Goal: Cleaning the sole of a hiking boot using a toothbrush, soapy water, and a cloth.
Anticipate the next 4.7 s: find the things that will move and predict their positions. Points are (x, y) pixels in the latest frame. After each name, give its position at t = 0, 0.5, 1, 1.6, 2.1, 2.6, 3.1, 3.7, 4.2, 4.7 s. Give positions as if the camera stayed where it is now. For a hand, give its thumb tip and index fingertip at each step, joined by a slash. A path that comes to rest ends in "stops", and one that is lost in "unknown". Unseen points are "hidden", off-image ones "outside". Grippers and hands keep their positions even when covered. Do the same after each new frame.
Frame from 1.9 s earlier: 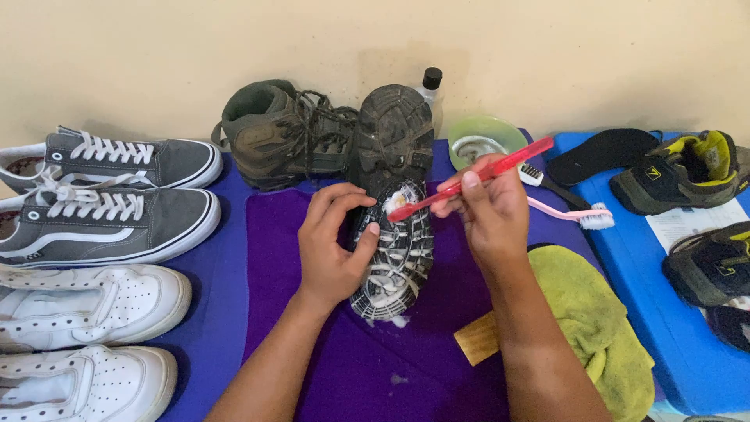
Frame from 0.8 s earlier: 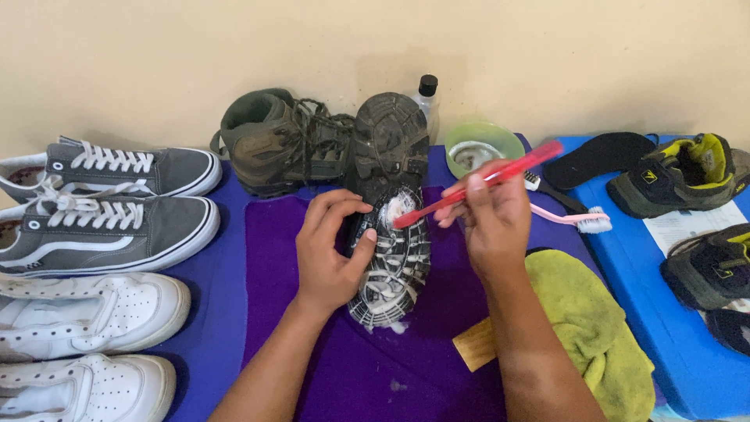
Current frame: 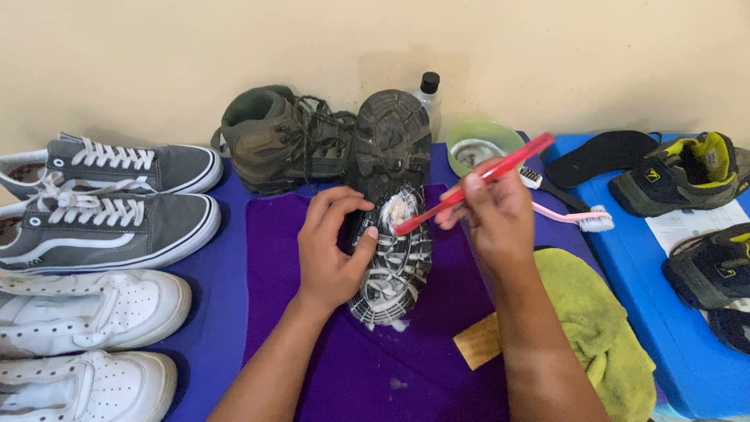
red toothbrush: (473, 184) (539, 167) (518, 172) (550, 158) (498, 177) (491, 187) (491, 181) (469, 183) (464, 190) (473, 180)
right hand: (470, 177)/(471, 177) (556, 164)/(540, 159) (542, 171)/(526, 168) (585, 159)/(571, 157) (531, 167)/(524, 167) (521, 167)/(507, 174) (524, 167)/(505, 172) (500, 172)/(482, 175) (490, 177)/(476, 182) (504, 169)/(487, 171)

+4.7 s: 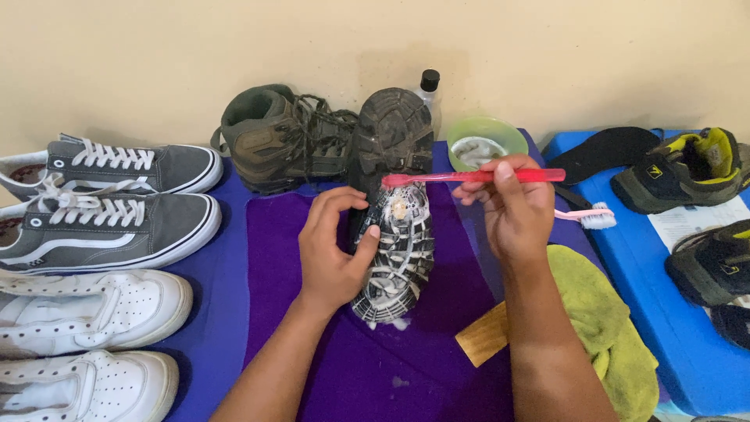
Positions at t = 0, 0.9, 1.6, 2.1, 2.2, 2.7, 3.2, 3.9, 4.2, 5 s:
red toothbrush: (473, 177) (464, 187) (468, 188) (470, 191) (478, 183) (464, 189) (449, 200) (472, 205) (567, 161) (535, 166)
left hand: (373, 223)/(365, 207) (373, 224)/(364, 201) (373, 223)/(370, 203) (374, 224)/(365, 210) (373, 224)/(364, 215) (374, 223)/(356, 231) stops
right hand: (504, 166)/(487, 168) (488, 170)/(474, 178) (491, 177)/(475, 181) (494, 179)/(478, 184) (507, 172)/(487, 174) (483, 187)/(465, 185) (457, 195)/(445, 196) (476, 193)/(463, 200) (597, 157)/(593, 163) (556, 166)/(543, 158)

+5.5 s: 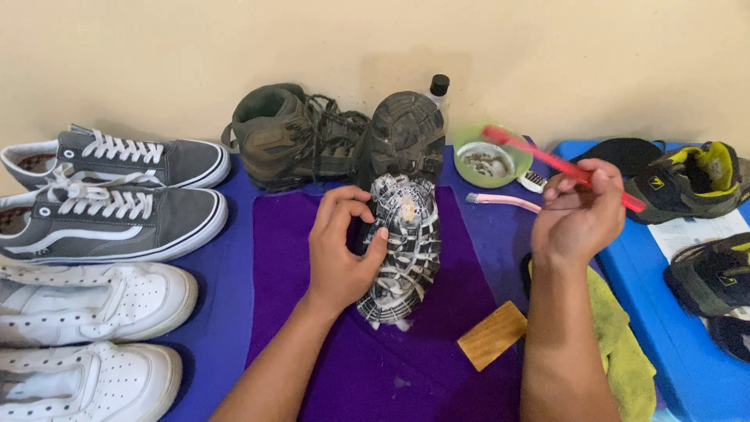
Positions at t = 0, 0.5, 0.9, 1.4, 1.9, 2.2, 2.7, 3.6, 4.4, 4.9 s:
red toothbrush: (562, 165) (471, 197) (489, 194) (525, 183) (509, 191) (514, 194) (507, 171) (477, 188) (491, 188) (487, 191)
hiking boot with soapy sole: (401, 206) (402, 206) (403, 206) (404, 208) (403, 207) (402, 207) (384, 206) (378, 208) (384, 207) (386, 208)
left hand: (380, 227)/(368, 222) (381, 225)/(370, 220) (382, 225)/(371, 220) (382, 225)/(373, 220) (381, 226)/(372, 220) (381, 225)/(372, 220) (363, 229)/(358, 211) (356, 231)/(350, 214) (360, 231)/(358, 213) (362, 231)/(360, 213)
right hand: (600, 175)/(585, 168) (499, 190)/(482, 189) (521, 181)/(503, 186) (565, 175)/(543, 177) (541, 186)/(521, 189) (544, 186)/(527, 190) (536, 170)/(529, 167) (506, 182)/(488, 180) (520, 186)/(503, 183) (515, 189)/(494, 187)

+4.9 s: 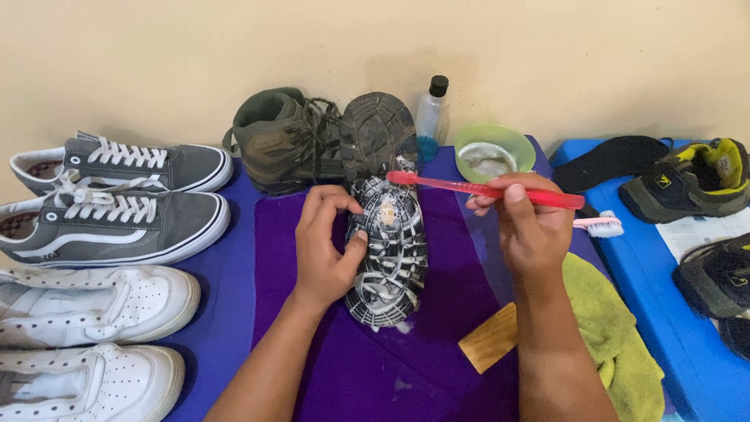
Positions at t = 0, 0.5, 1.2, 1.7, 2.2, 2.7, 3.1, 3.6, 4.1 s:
red toothbrush: (485, 190) (466, 198) (459, 201) (464, 196) (475, 193) (486, 193) (471, 196) stops
right hand: (513, 188)/(493, 186) (479, 201)/(465, 199) (467, 204)/(455, 200) (481, 195)/(463, 194) (499, 187)/(476, 187) (516, 184)/(489, 184) (494, 191)/(470, 190) (498, 191)/(470, 193) (492, 193)/(465, 197)

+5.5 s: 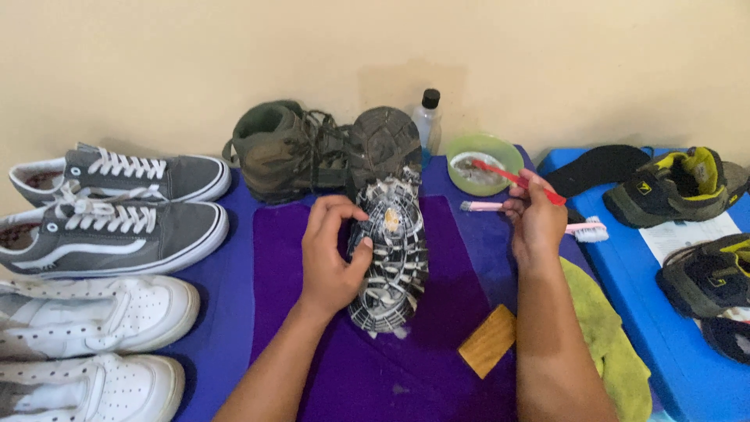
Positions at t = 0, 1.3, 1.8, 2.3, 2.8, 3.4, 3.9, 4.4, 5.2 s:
red toothbrush: (518, 179) (539, 175) (524, 180) (530, 178) (521, 193) (468, 203) (465, 205) (466, 204) (468, 213)
right hand: (536, 180)/(524, 172) (565, 170)/(545, 165) (543, 175)/(524, 173) (547, 172)/(531, 169) (565, 177)/(537, 185) (469, 205)/(470, 199) (466, 207)/(462, 202) (468, 206)/(462, 200) (479, 201)/(464, 207)

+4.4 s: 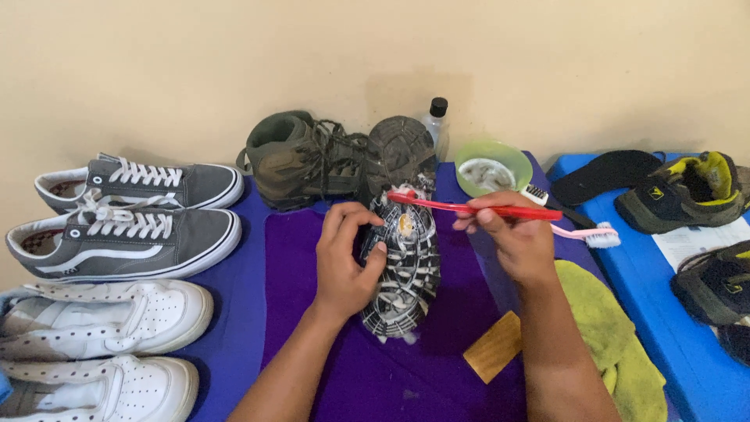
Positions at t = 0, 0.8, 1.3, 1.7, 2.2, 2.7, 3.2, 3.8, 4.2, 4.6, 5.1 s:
red toothbrush: (475, 209) (477, 217) (477, 219) (473, 222) (472, 225) (481, 205) (493, 218) (562, 181) (531, 191) (532, 190) (578, 178)
right hand: (476, 210)/(471, 205) (487, 205)/(472, 211) (489, 201)/(474, 210) (482, 206)/(469, 213) (481, 210)/(468, 219) (500, 191)/(480, 197) (504, 198)/(489, 211) (586, 177)/(572, 176) (548, 188)/(529, 183) (543, 188)/(536, 181) (611, 182)/(590, 172)

